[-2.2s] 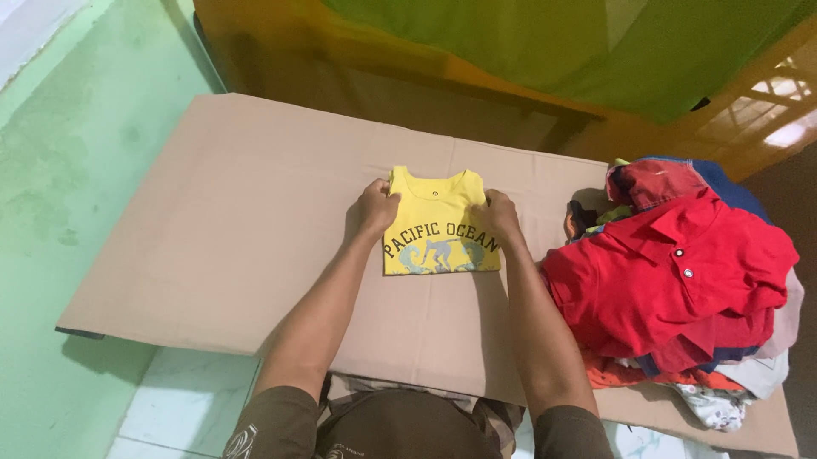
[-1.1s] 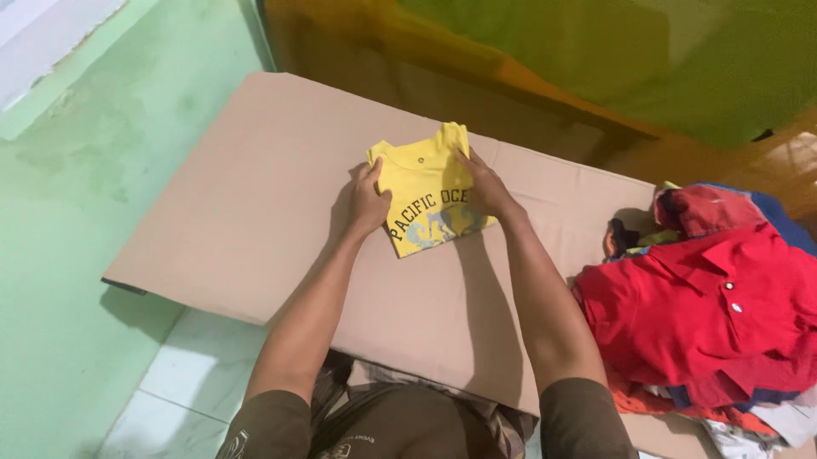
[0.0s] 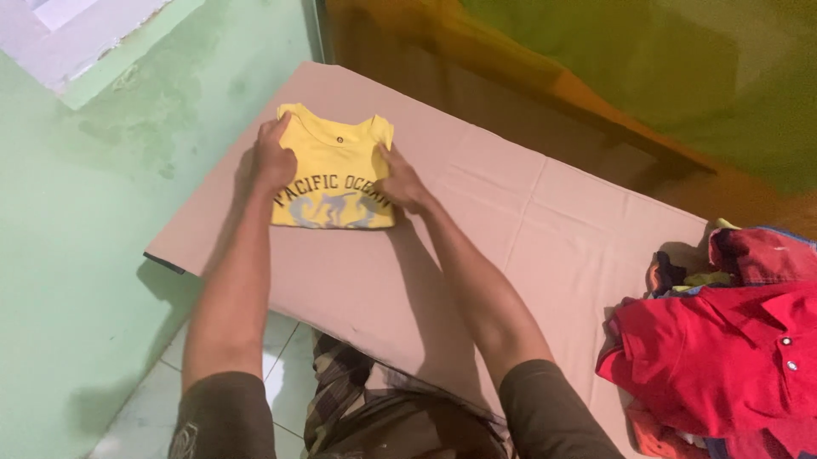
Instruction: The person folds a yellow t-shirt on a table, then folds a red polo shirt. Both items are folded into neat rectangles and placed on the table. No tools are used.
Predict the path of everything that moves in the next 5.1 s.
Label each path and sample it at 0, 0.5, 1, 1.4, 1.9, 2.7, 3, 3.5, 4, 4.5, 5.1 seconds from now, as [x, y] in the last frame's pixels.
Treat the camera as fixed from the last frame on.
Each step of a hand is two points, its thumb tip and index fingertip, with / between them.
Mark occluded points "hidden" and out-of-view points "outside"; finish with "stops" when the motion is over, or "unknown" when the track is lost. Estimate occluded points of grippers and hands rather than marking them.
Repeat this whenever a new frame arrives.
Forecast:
yellow Pacific Ocean t-shirt: [334, 175] [321, 166] [318, 170] [312, 179] stops
left hand: [283, 158]/[287, 114] [287, 127]/[300, 98] [277, 143]/[268, 120] [260, 157]/[254, 134] [296, 146]/[285, 129] [339, 177]/[317, 154] [343, 177]/[317, 153] [358, 188]/[364, 166] [394, 206]/[396, 183] [482, 223]/[480, 201] [522, 207]/[513, 183]
right hand: [377, 186]/[377, 143] [345, 201]/[362, 156] [332, 217]/[352, 161] [336, 223]/[343, 180] [334, 212]/[358, 174] [311, 242]/[348, 189] [317, 237]/[349, 187] [361, 206]/[373, 173] [415, 204]/[429, 181] [495, 220]/[517, 203] [560, 218]/[585, 205]

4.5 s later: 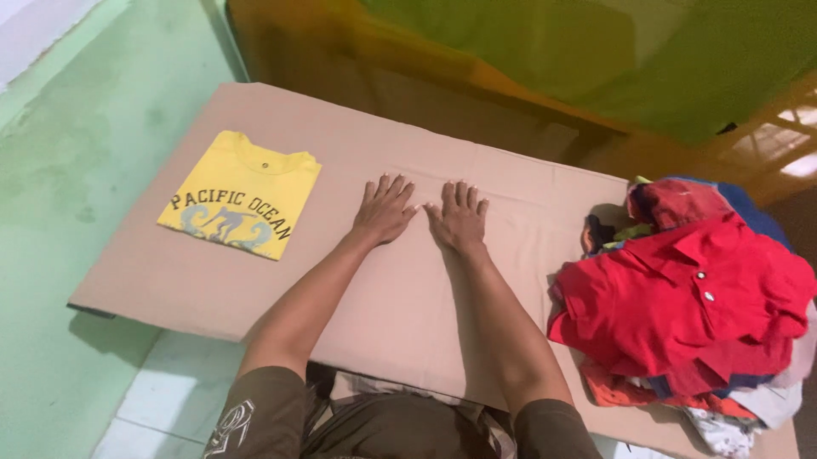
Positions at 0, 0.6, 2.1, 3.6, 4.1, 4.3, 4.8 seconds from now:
red polo shirt: [680, 293] [680, 293] [688, 299] [488, 258] [456, 256] stops
left hand: [416, 207]/[413, 186] [452, 186]/[441, 165] [619, 278]/[616, 248] [411, 225]/[413, 219] [404, 187]/[390, 205] [434, 180]/[420, 181] [423, 171]/[440, 163]
right hand: [428, 202]/[448, 184] [488, 191]/[510, 176] [672, 226]/[719, 209] [477, 191]/[481, 166] [438, 197]/[444, 166] [478, 195]/[480, 184] [499, 204]/[508, 191]

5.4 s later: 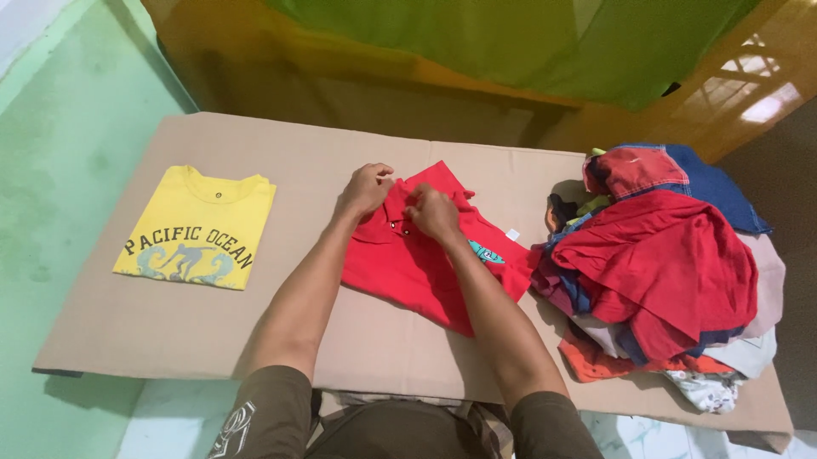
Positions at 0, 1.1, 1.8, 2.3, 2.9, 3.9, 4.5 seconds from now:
red polo shirt: [428, 251] [434, 250] [419, 237] [423, 225] [427, 215] [430, 212] [433, 229]
left hand: [389, 182]/[393, 172] [405, 160]/[401, 156] [365, 157]/[363, 151] [369, 146]/[376, 124] [377, 128]/[375, 117] [362, 139]/[364, 139] [369, 207]/[364, 193]
right hand: [408, 211]/[411, 197] [480, 205]/[481, 207] [494, 196]/[491, 189] [510, 172]/[510, 171] [503, 167]/[505, 158] [520, 154]/[522, 154] [498, 195]/[496, 184]

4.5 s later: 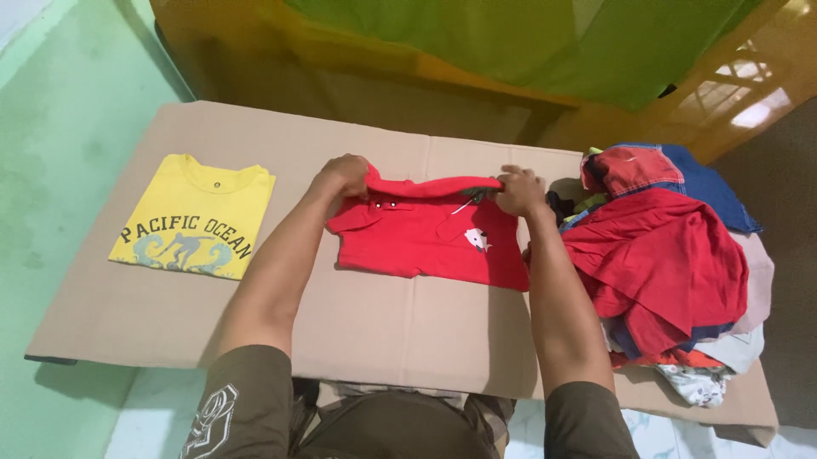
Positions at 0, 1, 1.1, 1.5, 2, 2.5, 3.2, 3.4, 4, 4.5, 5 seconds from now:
red polo shirt: [430, 227] [436, 135] [434, 146] [420, 185] [423, 190] [420, 193] [426, 211] [420, 214] [411, 212] stops
left hand: [367, 204]/[362, 190] [354, 115]/[365, 98] [362, 123]/[372, 117] [354, 214]/[355, 199] [376, 221]/[373, 203] [359, 211]/[370, 207] [374, 255]/[376, 260] [378, 229]/[377, 241] [358, 189]/[359, 176] [375, 185]/[371, 179] [346, 182]/[338, 156]
right hand: [496, 194]/[493, 183] [508, 147]/[503, 131] [492, 162]/[489, 146] [477, 220]/[483, 206] [499, 225]/[496, 216] [488, 238]/[488, 211] [491, 258]/[489, 261] [481, 239]/[484, 245] [398, 202]/[397, 189] [379, 195]/[381, 186] [379, 200]/[379, 190]

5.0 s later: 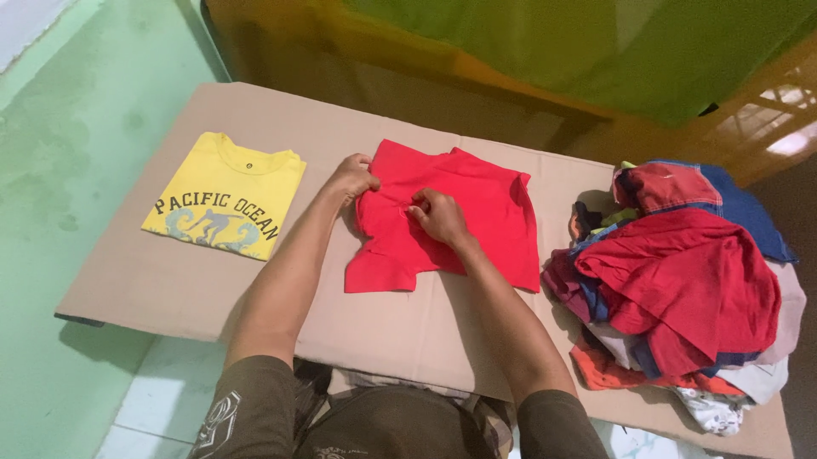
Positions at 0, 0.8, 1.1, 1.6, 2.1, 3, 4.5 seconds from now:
left hand: [380, 188]/[374, 160] [382, 147]/[382, 144] [392, 132]/[391, 125] [353, 169]/[347, 170] [365, 157]/[364, 167] [357, 159]/[357, 152] [344, 222]/[339, 213]
right hand: [413, 209]/[413, 199] [408, 212]/[414, 187] [394, 218]/[403, 185] [366, 220]/[371, 200] [367, 224]/[367, 206] [362, 239]/[353, 217] [351, 258]/[352, 233]

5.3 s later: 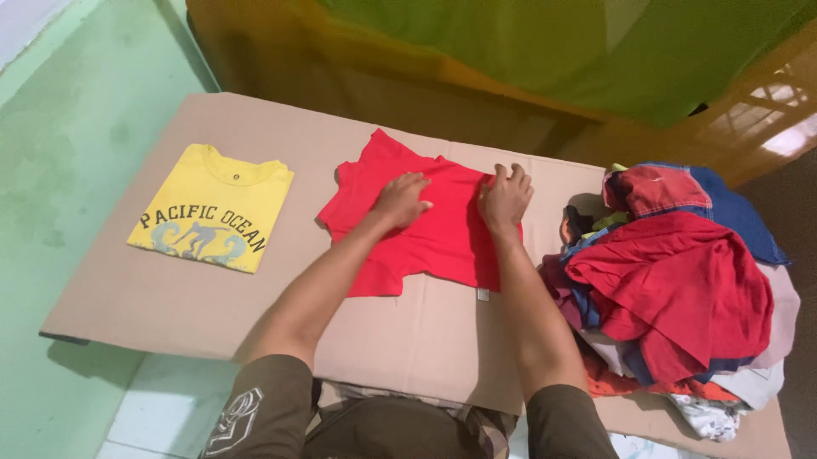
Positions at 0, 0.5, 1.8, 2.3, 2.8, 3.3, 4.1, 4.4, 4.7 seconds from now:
left hand: [429, 207]/[430, 181] [459, 209]/[456, 188] [388, 141]/[387, 139] [387, 129]/[385, 117] [398, 123]/[399, 103] [390, 134]/[399, 138] [394, 154]/[396, 156] [376, 153]/[368, 153] [371, 157]/[377, 152]
right hand: [487, 186]/[498, 168] [518, 169]/[520, 161] [513, 174]/[523, 163] [523, 166]/[519, 155] [525, 169]/[520, 166] [520, 184]/[520, 181] [516, 190]/[511, 187] [523, 179]/[519, 170] [512, 186]/[512, 184]

